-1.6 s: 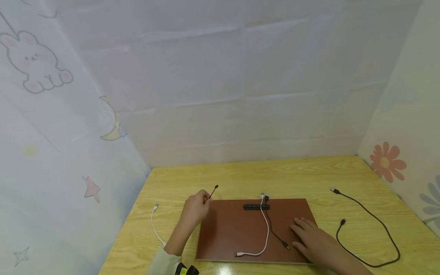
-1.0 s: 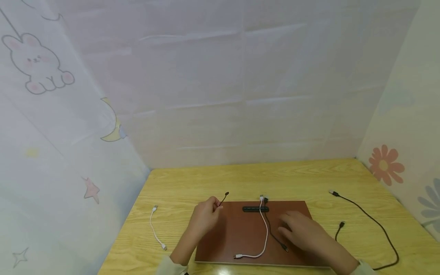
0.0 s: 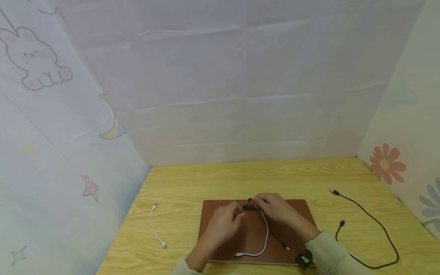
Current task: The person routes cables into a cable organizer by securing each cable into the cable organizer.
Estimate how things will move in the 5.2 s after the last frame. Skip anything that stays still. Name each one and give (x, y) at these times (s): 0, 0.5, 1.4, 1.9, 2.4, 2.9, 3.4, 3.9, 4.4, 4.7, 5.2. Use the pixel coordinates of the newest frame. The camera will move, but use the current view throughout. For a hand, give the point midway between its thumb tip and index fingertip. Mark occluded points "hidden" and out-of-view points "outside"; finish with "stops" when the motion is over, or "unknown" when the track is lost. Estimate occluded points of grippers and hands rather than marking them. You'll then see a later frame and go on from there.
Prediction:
short black USB cable: (243, 209) (253, 212) (256, 214) (257, 215) (256, 215) (257, 215) (256, 216) (257, 217) (256, 219) stops
left hand: (248, 216) (254, 223) (257, 231) (258, 230) (261, 230) (262, 229) (261, 233) (261, 233) (257, 235) (253, 232) (232, 222)
right hand: (258, 203) (257, 200) (259, 200) (259, 202) (258, 202) (259, 202) (259, 203) (259, 203) (259, 201) (261, 199) (270, 201)

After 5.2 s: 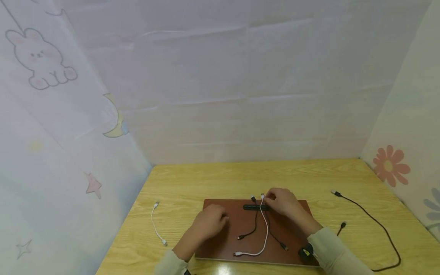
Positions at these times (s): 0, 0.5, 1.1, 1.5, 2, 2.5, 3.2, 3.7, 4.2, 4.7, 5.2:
short white USB cable: (153, 224) (153, 224) (153, 224) (153, 224) (153, 224) (158, 223) (159, 223) (156, 224) (156, 220) (162, 214) (178, 196)
left hand: (232, 221) (206, 216) (177, 213) (163, 213) (153, 219) (155, 222) (155, 223) (154, 221) (155, 213) (166, 205) (178, 199)
right hand: (270, 201) (278, 207) (291, 231) (294, 242) stops

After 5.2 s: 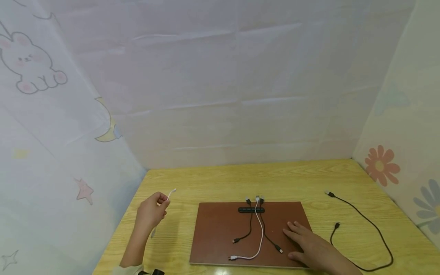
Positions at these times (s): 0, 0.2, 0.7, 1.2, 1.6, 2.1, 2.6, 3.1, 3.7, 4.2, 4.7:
short white USB cable: (165, 202) (169, 200) (183, 198) (194, 200) (200, 201) (210, 202) (220, 204) (229, 205) (240, 210) (241, 213) (243, 214)
left hand: (172, 203) (177, 201) (190, 200) (201, 203) (207, 203) (217, 206) (227, 208) (236, 208) (244, 214) (245, 220) (245, 224)
right hand: (290, 246) (290, 246) (289, 245) (289, 246) (290, 246) (290, 245) (278, 226) (260, 209) (248, 201) stops

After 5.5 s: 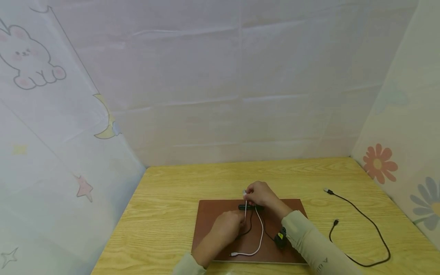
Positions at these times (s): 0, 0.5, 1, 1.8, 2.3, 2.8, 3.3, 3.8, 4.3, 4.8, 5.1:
left hand: (245, 228) (246, 230) (247, 231) (248, 232) (247, 233) (246, 233) (244, 231) (241, 230) (227, 226) (222, 232) (222, 232)
right hand: (249, 199) (249, 200) (247, 200) (247, 201) (247, 201) (247, 200) (246, 199) (248, 195) (260, 195) (284, 199) (298, 200)

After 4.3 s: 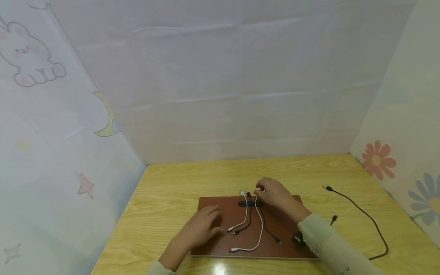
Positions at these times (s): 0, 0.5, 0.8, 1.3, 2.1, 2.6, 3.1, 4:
long black USB cable: (382, 237) (382, 237) (382, 237) (382, 237) (382, 237) (382, 237) (370, 259) hidden
right hand: (260, 192) (283, 195) (298, 197) (321, 194) (341, 191) (341, 190) (337, 191) unknown

